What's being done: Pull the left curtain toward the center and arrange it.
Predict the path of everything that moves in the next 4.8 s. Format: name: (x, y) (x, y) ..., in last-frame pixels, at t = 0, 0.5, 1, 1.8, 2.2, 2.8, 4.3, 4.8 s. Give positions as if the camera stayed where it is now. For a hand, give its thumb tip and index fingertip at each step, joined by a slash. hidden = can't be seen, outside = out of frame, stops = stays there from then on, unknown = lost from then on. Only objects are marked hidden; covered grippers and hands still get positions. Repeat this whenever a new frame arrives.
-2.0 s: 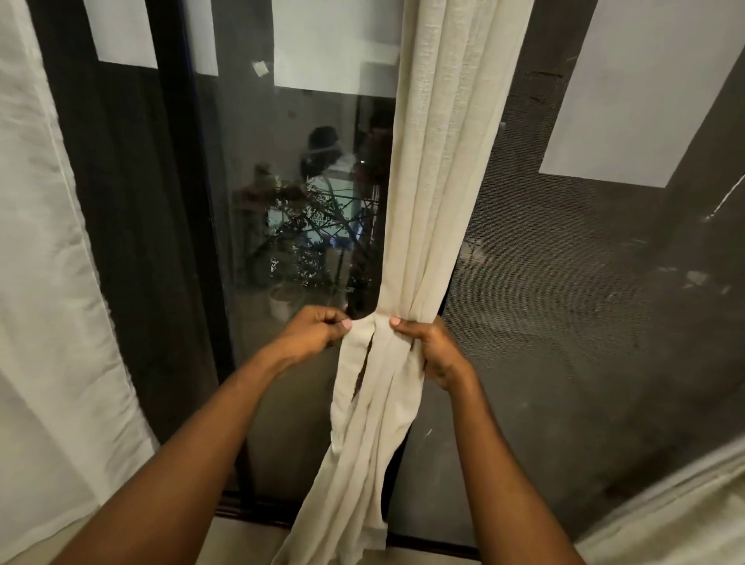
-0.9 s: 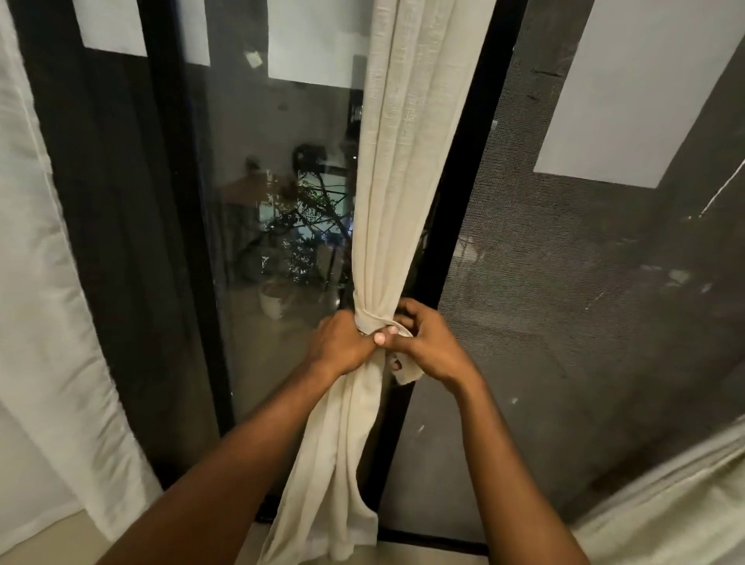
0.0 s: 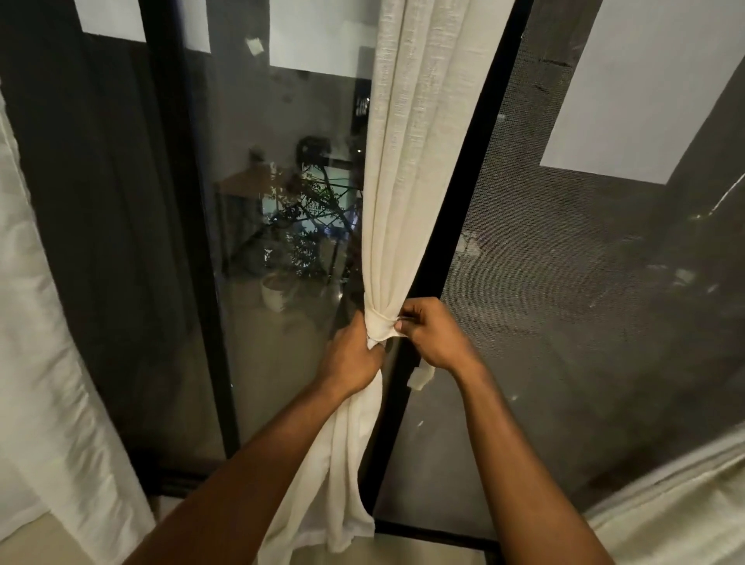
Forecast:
cream curtain panel: (389, 268) (410, 281) (396, 275) (403, 274) (396, 268) (386, 260) stops
cream fabric tieback strip: (383, 326) (397, 344) (386, 327) (373, 318) (369, 314) (389, 330) (393, 310) (392, 330)
left hand: (386, 341)/(375, 314) (394, 385)/(407, 351) (397, 363)/(406, 326) (370, 325)/(356, 303) (366, 317)/(358, 322) (391, 348)/(389, 303) (383, 296)/(374, 277) (386, 297)/(377, 282)
right hand: (397, 324)/(384, 315) (415, 341)/(406, 333) (395, 307)/(398, 303) (375, 330)/(378, 300) (366, 317)/(409, 294) (363, 345)/(378, 300) (387, 310)/(397, 295) (373, 344)/(376, 339)

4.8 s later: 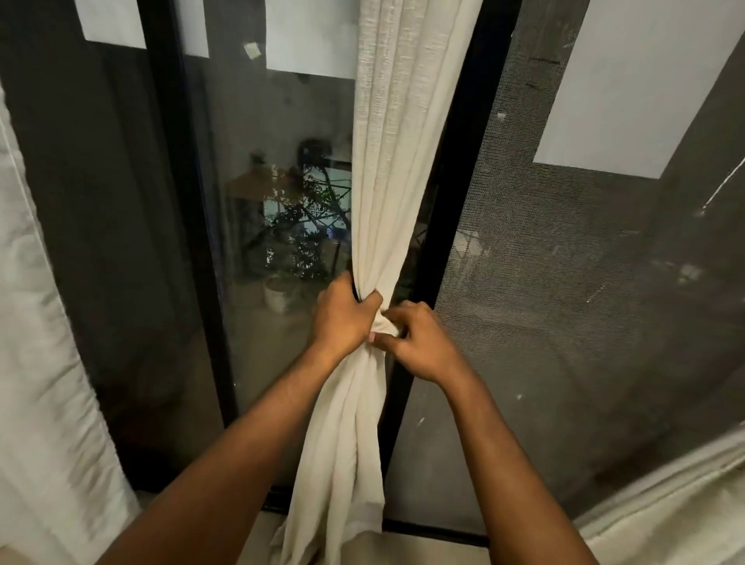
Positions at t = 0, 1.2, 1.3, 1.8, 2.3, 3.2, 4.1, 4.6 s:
cream curtain panel: (381, 256) (411, 283) (401, 280) (383, 299) (382, 293) (382, 290) (379, 287) (385, 290)
left hand: (380, 293)/(372, 278) (365, 329)/(368, 315) (363, 379)/(364, 340) (366, 430)/(346, 393) (373, 433)/(342, 395) (341, 440)/(337, 406) (343, 418)/(336, 411) (344, 417)/(334, 409)
right hand: (368, 339)/(371, 334) (406, 365)/(415, 322) (387, 382)/(397, 331) (366, 442)/(358, 408) (352, 427)/(358, 403) (351, 438)/(364, 399) (376, 431)/(384, 426) (379, 431)/(390, 432)

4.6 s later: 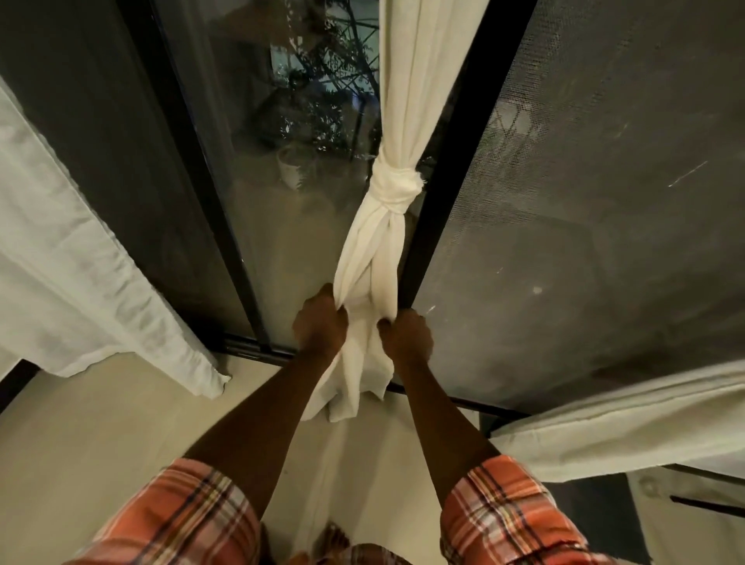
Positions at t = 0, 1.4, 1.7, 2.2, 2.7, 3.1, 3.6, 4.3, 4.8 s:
cream curtain panel: (402, 157) (376, 252) (363, 255) (401, 271) (408, 336) (393, 325) (375, 311) (381, 324) (371, 312)
left hand: (344, 302)/(334, 293) (332, 363)/(323, 348) (313, 360)/(308, 348) (310, 375)/(308, 367) (283, 485)/(290, 472) (280, 480)/(275, 489) (302, 461)/(312, 451) (310, 473)/(315, 444) (358, 409)/(346, 378)
right hand: (382, 318)/(394, 319) (323, 367)/(344, 352) (352, 366)/(357, 362) (448, 383)/(446, 378) (447, 513)/(450, 502) (396, 494)/(401, 480) (305, 466)/(331, 425) (341, 467)/(338, 444) (355, 396)/(356, 386)

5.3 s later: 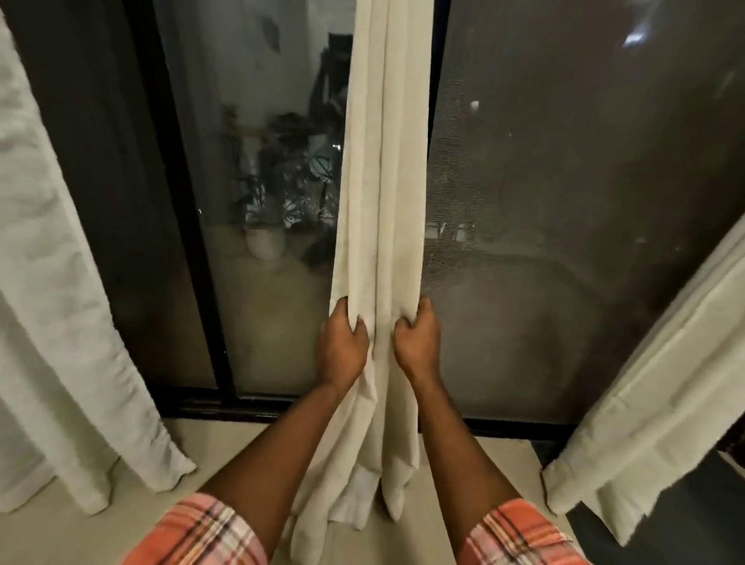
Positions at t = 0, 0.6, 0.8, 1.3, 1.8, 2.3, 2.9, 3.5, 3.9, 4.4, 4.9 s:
cream curtain panel: (380, 233) (371, 228) (373, 234) (372, 236) (386, 253) (379, 249) (364, 225) (368, 231) (365, 229) (358, 222) (358, 227)
left hand: (360, 316)/(356, 298) (369, 346)/(372, 306) (383, 341)/(370, 331) (380, 343)/(370, 350) (340, 370)/(332, 383) (373, 401)/(379, 394) (356, 309)/(373, 274) (367, 312)/(360, 285) (366, 325)/(360, 302) (353, 327)/(350, 301) (350, 327)/(351, 303)
right hand: (404, 321)/(403, 301) (382, 336)/(394, 317) (390, 342)/(386, 329) (388, 364)/(387, 354) (463, 370)/(469, 365) (376, 388)/(386, 353) (379, 206)/(413, 126) (392, 280)/(396, 268) (391, 247)/(396, 206) (375, 87)/(377, 38) (368, 129)/(370, 122)

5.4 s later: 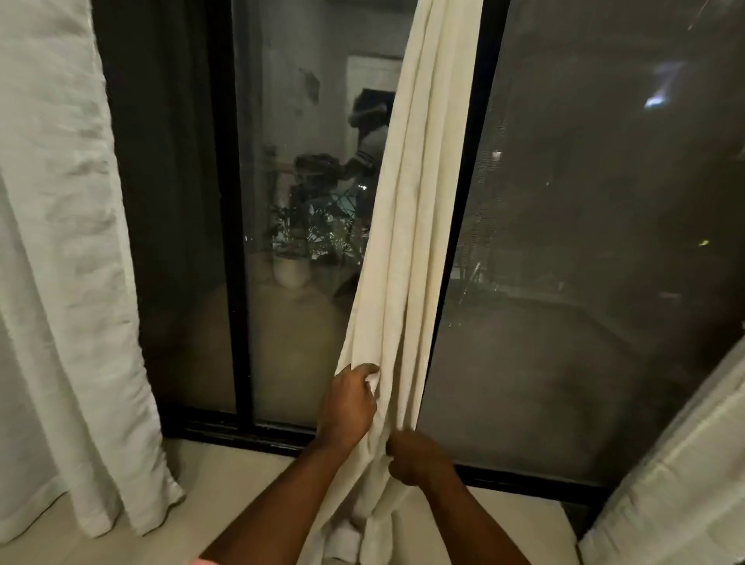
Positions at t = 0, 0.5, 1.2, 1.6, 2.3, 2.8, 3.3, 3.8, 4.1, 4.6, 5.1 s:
cream curtain panel: (402, 262) (385, 254) (399, 253) (408, 264) (398, 277) (387, 295) (391, 302) (388, 317) (383, 327) hidden hidden
left hand: (362, 383)/(376, 364) (364, 338)/(373, 315) (363, 324)/(382, 314) (367, 426)/(374, 421) (360, 453)/(362, 437) (333, 482)/(328, 460) (372, 481)/(355, 458) outside/(328, 557) outside (337, 526)/(330, 478) (292, 344)/(284, 296)
right hand: (396, 460)/(393, 450) (378, 256)/(391, 216) (388, 350)/(385, 349) (392, 413)/(401, 422) (407, 410)/(406, 414) (386, 446)/(389, 436) (377, 477)/(370, 456) outside outside/(373, 561) (403, 505)/(411, 449) (385, 334)/(397, 284)

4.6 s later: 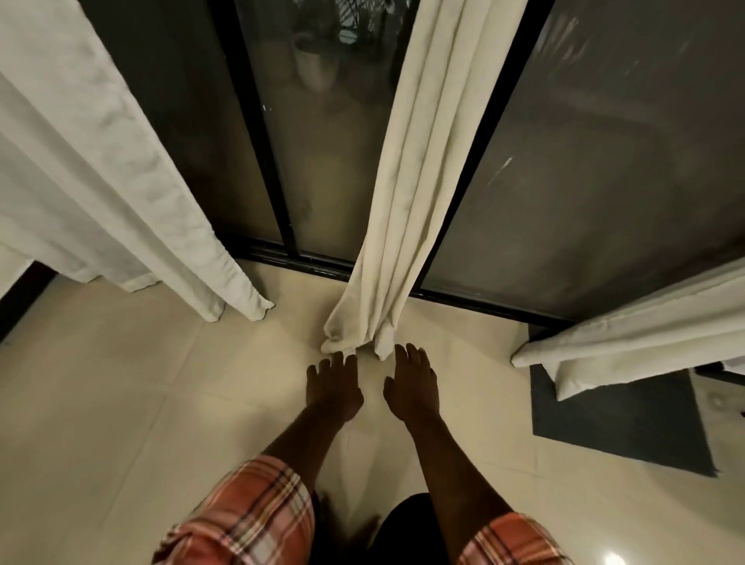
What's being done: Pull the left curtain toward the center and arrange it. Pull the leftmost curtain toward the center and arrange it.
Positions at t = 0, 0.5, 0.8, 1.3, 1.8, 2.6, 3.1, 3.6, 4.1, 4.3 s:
left hand: (352, 382)/(350, 353) (316, 373)/(310, 321) (191, 356)/(185, 294) outside outside outside unknown
right hand: (390, 377)/(401, 342) (370, 361)/(387, 304) (274, 347)/(305, 281) outside outside outside unknown

